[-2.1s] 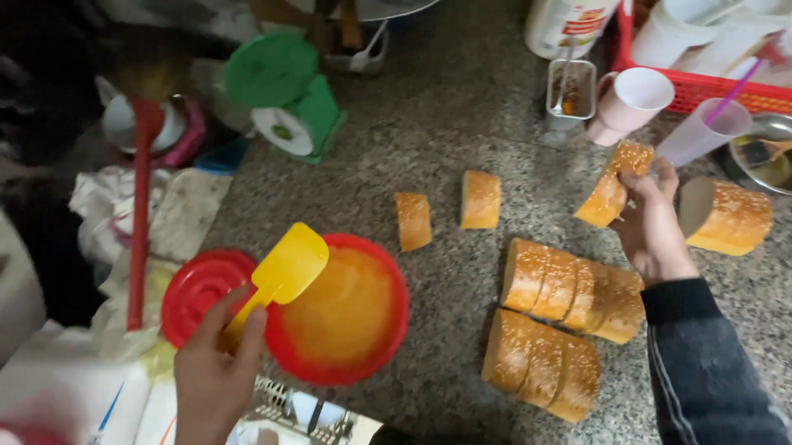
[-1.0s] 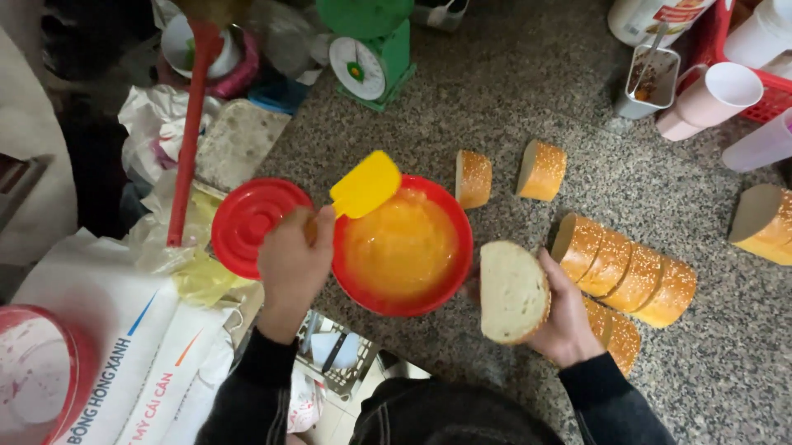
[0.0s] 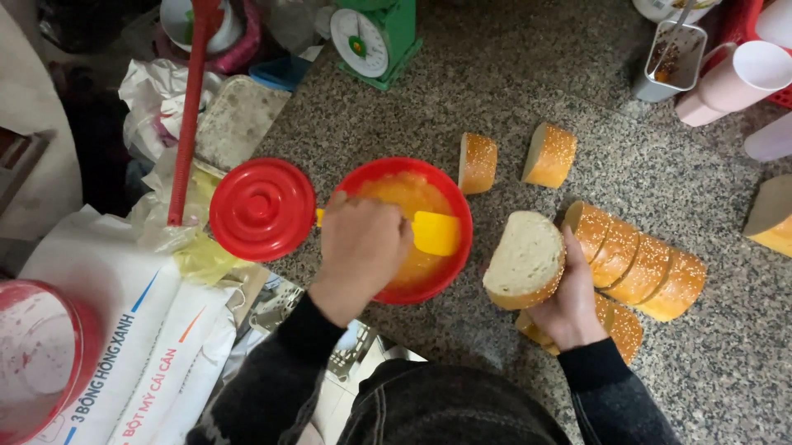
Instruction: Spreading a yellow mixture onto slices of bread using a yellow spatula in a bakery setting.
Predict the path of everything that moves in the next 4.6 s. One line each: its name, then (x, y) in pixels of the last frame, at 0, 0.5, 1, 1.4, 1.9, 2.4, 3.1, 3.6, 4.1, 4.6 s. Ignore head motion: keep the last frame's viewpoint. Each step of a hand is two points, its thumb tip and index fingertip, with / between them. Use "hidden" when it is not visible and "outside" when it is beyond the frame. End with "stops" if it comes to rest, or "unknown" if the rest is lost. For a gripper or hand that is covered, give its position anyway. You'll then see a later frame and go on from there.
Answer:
yellow spatula: (416, 229) (397, 232) (418, 231) (409, 218) (461, 242) (397, 223) (438, 244) (426, 239) (432, 237) (432, 223)
thick sesame bread slice: (525, 260) (523, 253) (520, 261) (522, 255) (516, 261) (520, 275) (518, 286) (527, 270) (534, 269) (528, 255)
left hand: (408, 231)/(394, 239) (393, 236)/(379, 238) (411, 233)/(400, 237) (403, 222)/(391, 217) (453, 253)/(448, 244) (408, 221)/(381, 223) (444, 239)/(423, 243) (408, 236)/(400, 244) (415, 236)/(414, 247) (432, 232)/(412, 217)
right hand: (569, 223)/(521, 225) (574, 215)/(523, 216) (566, 223)/(516, 225) (574, 214)/(525, 218) (558, 222)/(514, 220) (560, 221)/(517, 219) (560, 226)/(516, 230) (579, 237)/(532, 235) (581, 244)/(532, 240) (582, 223)/(529, 219)

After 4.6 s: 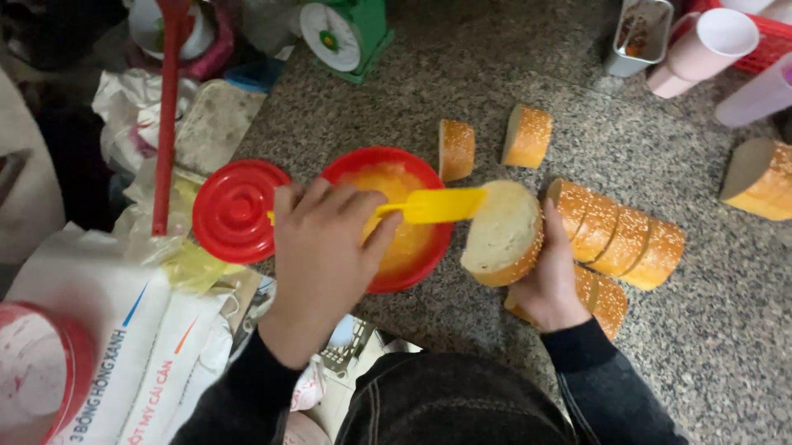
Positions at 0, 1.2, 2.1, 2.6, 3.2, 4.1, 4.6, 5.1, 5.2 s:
yellow spatula: (402, 208) (470, 201) (420, 253) (387, 203) (350, 207) (405, 222) (403, 224) (387, 195) (397, 193)
thick sesame bread slice: (504, 234) (507, 279) (519, 261) (518, 257) (476, 211) (503, 220) (499, 248) (499, 239) (496, 237)
left hand: (403, 216)/(383, 203) (493, 197)/(444, 196) (428, 240)/(398, 246) (395, 195)/(368, 203) (346, 206)/(330, 216) (380, 226)/(376, 235) (389, 222)/(381, 229) (385, 206)/(366, 194) (381, 181)/(378, 196)
right hand: (552, 198)/(503, 199) (507, 220)/(474, 238) (545, 204)/(508, 214) (551, 203)/(495, 218) (461, 238)/(506, 201) (512, 220)/(527, 179) (535, 202)/(491, 213) (534, 197)/(492, 202) (534, 196)/(490, 200)

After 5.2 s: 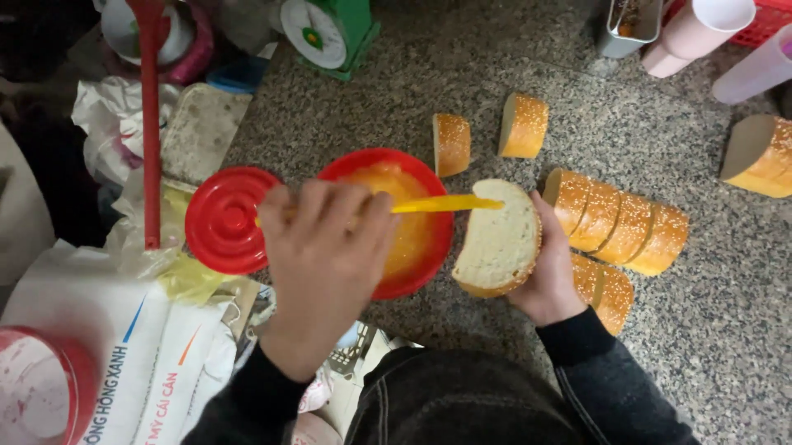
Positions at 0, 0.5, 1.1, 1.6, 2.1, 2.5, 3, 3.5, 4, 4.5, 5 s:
yellow spatula: (396, 206) (395, 247) (406, 201) (428, 227) (382, 229) (344, 219) (381, 223) (443, 238) (455, 263) (471, 211) (456, 291)
thick sesame bread slice: (499, 239) (514, 244) (510, 259) (505, 269) (517, 254) (506, 252) (501, 247) (509, 225) (494, 272) (501, 284) (546, 245)
left hand: (378, 194)/(377, 211) (386, 241)/(380, 238) (409, 187)/(396, 189) (432, 229)/(410, 223) (370, 234)/(364, 245) (384, 231)/(390, 240) (375, 224)/(369, 235) (433, 238)/(428, 232) (461, 260)/(427, 259) (486, 198)/(442, 217) (465, 286)/(430, 304)
right hand: (536, 195)/(490, 200) (552, 201)/(503, 200) (548, 209)/(504, 218) (538, 204)/(498, 204) (553, 216)/(515, 218) (538, 217)/(495, 221) (540, 216)/(499, 216) (555, 194)/(500, 192) (503, 213)/(458, 233) (523, 220)/(485, 233) (587, 198)/(517, 200)

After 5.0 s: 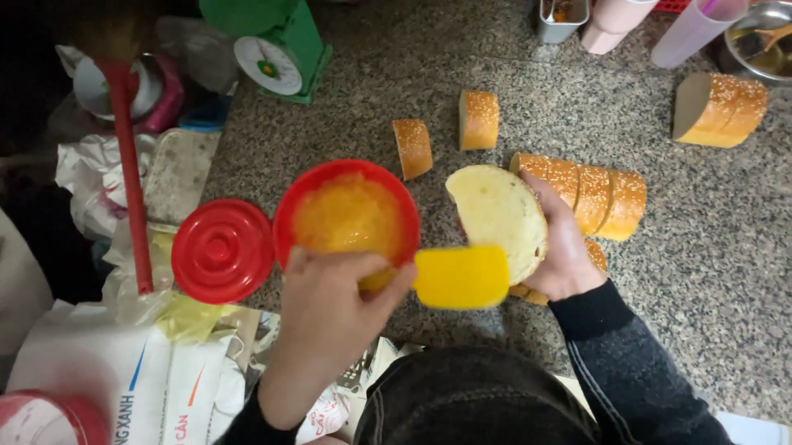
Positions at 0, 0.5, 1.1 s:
thick sesame bread slice: (500, 222) (650, 274) (618, 286)
right hand: (526, 172)/(468, 186) (690, 244)/(657, 235) (640, 257)/(623, 249)

